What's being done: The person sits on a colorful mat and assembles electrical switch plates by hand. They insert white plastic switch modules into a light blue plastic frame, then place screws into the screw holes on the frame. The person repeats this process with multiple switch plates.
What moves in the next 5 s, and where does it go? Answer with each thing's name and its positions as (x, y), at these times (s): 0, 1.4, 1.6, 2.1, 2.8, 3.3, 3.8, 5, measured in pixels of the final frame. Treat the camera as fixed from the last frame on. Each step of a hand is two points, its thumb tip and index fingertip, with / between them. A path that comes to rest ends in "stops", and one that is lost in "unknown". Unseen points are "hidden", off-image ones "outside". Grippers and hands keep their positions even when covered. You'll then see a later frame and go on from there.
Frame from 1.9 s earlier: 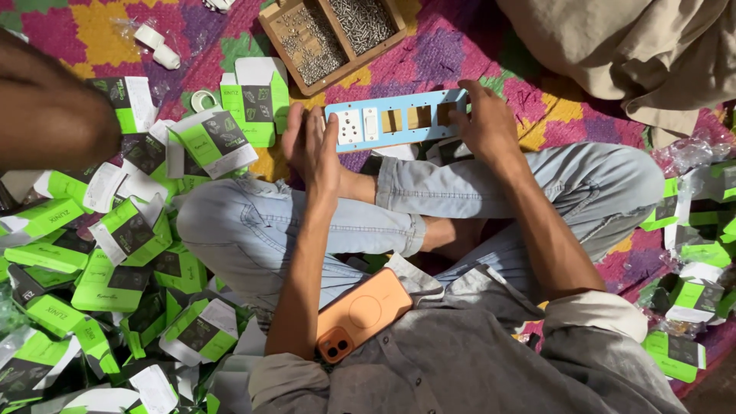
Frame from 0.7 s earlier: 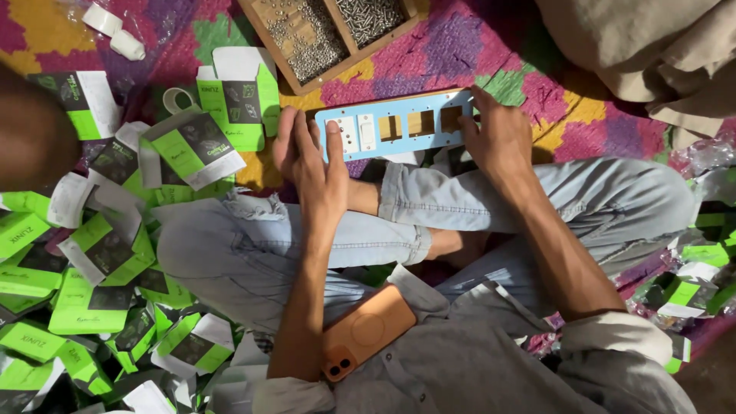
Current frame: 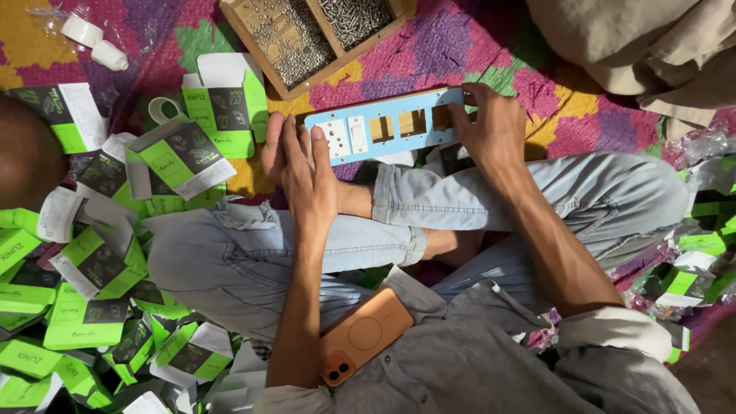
light blue switch plate: (388, 127) (387, 125) (386, 124) (387, 123) (415, 142) (337, 103) (272, 105) (290, 102)
long shallow wooden box: (385, 127) (385, 127) (385, 127) (385, 127) (385, 127) (353, 120) (351, 94) (362, 139)
left hand: (315, 135)/(292, 117) (309, 133)/(289, 118) (309, 133)/(289, 118) (316, 132)/(295, 117) (373, 170)/(351, 137) (309, 138)/(316, 142) (259, 141)/(277, 135) (279, 137)/(295, 143)
right hand: (455, 106)/(465, 85) (451, 100)/(461, 83) (452, 100)/(459, 85) (453, 105)/(464, 80) (488, 75)/(481, 39) (409, 134)/(390, 76) (406, 86)/(359, 120) (425, 97)/(425, 42)

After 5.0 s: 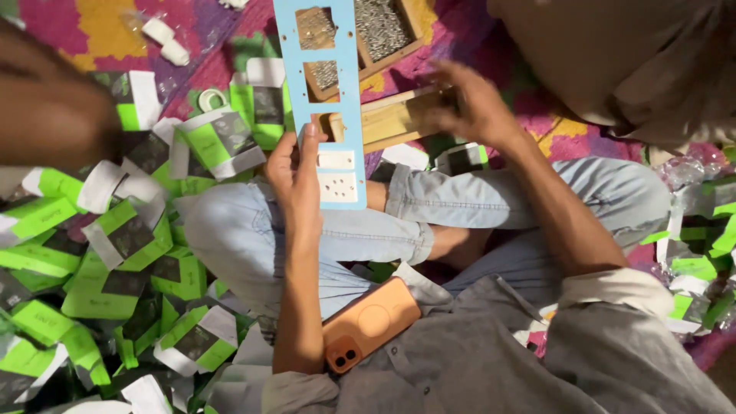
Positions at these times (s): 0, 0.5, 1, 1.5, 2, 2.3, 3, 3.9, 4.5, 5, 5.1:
light blue switch plate: (323, 99) (413, 154) (427, 135) (410, 131) (410, 133) (410, 134) (413, 131) (401, 154) (401, 167) stops
left hand: (310, 127)/(322, 137) (390, 166)/(395, 168) (335, 140)/(337, 110) (371, 147)/(336, 108) (370, 146)/(353, 133) (371, 147)/(354, 141) (365, 150)/(359, 130) (395, 183)/(378, 126) (394, 201)/(379, 141) (395, 208)/(384, 153) (398, 208)/(386, 153)
right hand: (438, 108)/(440, 61) (459, 95)/(474, 64) (494, 87)/(488, 88) (483, 94)/(481, 94) (480, 96)/(477, 93) (480, 95)/(477, 92) (486, 92)/(481, 89) (463, 108)/(455, 107) (464, 111)/(451, 123) (523, 78)/(488, 87) (528, 76)/(496, 85)

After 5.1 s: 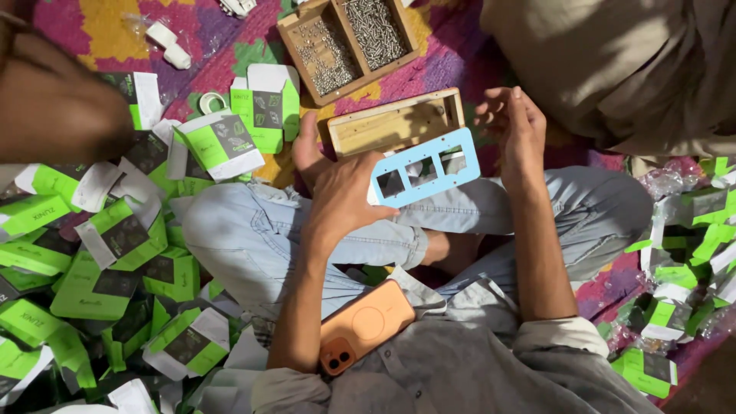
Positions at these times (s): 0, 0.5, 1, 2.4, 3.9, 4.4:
left hand: (393, 213)/(383, 159) (396, 210)/(382, 159) (395, 215)/(385, 162) (406, 212)/(397, 174) (392, 215)/(386, 158) (390, 214)/(386, 158)
right hand: (517, 88)/(488, 97) (502, 93)/(484, 102) (479, 93)/(465, 102) outside (403, 183)/(408, 164) (409, 215)/(401, 154)

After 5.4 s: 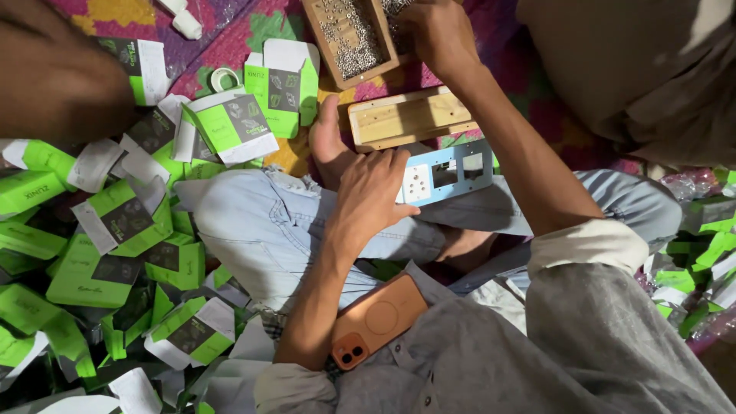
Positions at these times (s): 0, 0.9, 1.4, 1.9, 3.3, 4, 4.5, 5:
light blue switch plate: (419, 182) (416, 175) (417, 176) (419, 173) (423, 176) (434, 136) (295, 82) (298, 85)
white socket module: (416, 183) (412, 178) (415, 180) (413, 181) (420, 179) (421, 145) (314, 98) (318, 106)
left hand: (413, 212)/(402, 162) (412, 202)/(402, 153) (412, 202)/(404, 153) (409, 200)/(402, 154) (402, 203)/(405, 157) (422, 175)/(405, 130) (288, 125)/(319, 79) (293, 134)/(321, 89)
right hand: (407, 23)/(398, 19) (433, 167)/(428, 161) (432, 170)/(422, 163) (422, 183)/(414, 167) (420, 168)/(426, 142) (575, 91)/(582, 90) (415, 35)/(407, 22) (409, 28)/(400, 20)

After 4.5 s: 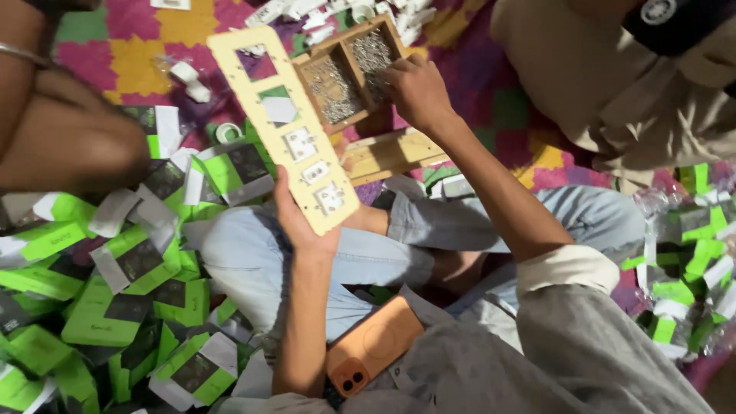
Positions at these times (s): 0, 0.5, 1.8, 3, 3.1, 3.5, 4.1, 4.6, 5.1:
light blue switch plate: (283, 130) (286, 133) (294, 131) (366, 148) stops
white socket module: (300, 143) (304, 149) (309, 147) (372, 163) stops
left hand: (278, 166)/(305, 127) (283, 173)/(307, 135) (282, 170)/(312, 130) (344, 174)/(381, 166) (343, 175)/(380, 166) (342, 177)/(372, 165) (342, 174)/(378, 165) (343, 177)/(360, 156) (339, 176)/(369, 158)
right hand: (388, 87)/(380, 77) (383, 81)/(375, 76) (340, 97)/(339, 89) (398, 163)/(392, 155) (397, 165)/(392, 157) (394, 164)/(390, 155) (393, 165)/(393, 155) (391, 167)/(392, 155) (389, 175)/(398, 159)

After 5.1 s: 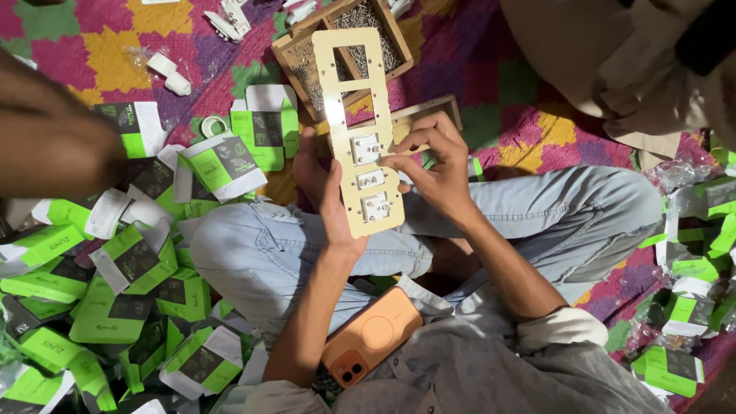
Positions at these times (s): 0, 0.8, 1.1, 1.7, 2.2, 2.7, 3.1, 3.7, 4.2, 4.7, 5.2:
light blue switch plate: (359, 131) (353, 131) (352, 132) (352, 131) (352, 130) (352, 130) (352, 130) (351, 120) (326, 140) (343, 146) (346, 145)
white socket module: (366, 148) (360, 149) (358, 149) (358, 148) (359, 147) (358, 148) (359, 148) (362, 148) (338, 159) (352, 162) (352, 156)
left hand: (332, 164)/(364, 142) (324, 163)/(364, 144) (324, 163)/(364, 145) (322, 162)/(358, 143) (324, 162)/(364, 144) (324, 163)/(364, 145) (325, 164)/(352, 135) (365, 163)/(330, 140) (343, 155)/(326, 137) (357, 158)/(347, 144) (360, 151)/(349, 135)
right hand: (386, 161)/(394, 143) (385, 171)/(385, 145) (385, 169)/(389, 151) (384, 169)/(387, 149) (385, 169)/(392, 151) (386, 169)/(389, 150) (386, 168)/(390, 147) (381, 176)/(379, 136) (386, 91)/(384, 80) (382, 60)/(377, 56) (369, 51)/(365, 40)

